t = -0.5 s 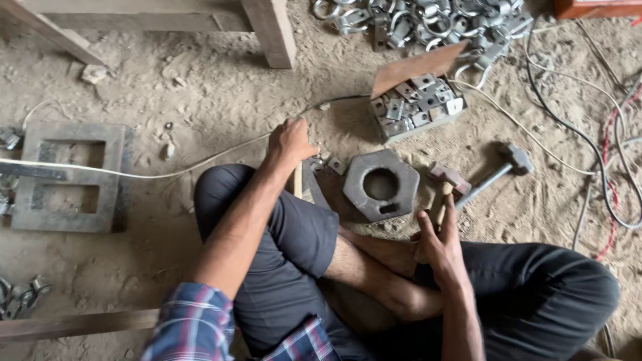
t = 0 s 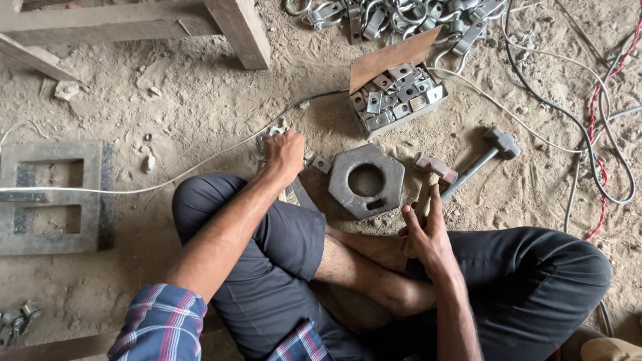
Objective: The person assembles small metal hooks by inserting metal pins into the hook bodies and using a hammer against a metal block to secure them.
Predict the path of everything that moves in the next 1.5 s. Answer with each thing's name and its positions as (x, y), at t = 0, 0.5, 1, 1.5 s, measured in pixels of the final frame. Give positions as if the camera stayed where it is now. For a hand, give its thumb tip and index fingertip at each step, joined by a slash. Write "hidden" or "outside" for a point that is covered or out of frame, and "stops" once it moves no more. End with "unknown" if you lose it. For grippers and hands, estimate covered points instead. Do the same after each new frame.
small shiny metal hook piece: (277, 131) (278, 133) (299, 128) (285, 109)
left hand: (294, 153)/(291, 155) (293, 154)/(298, 148) (292, 124)/(300, 115) (281, 90)/(292, 95)
right hand: (405, 210)/(435, 186) (408, 213)/(439, 187) (419, 238)/(429, 198) (466, 274)/(480, 228)

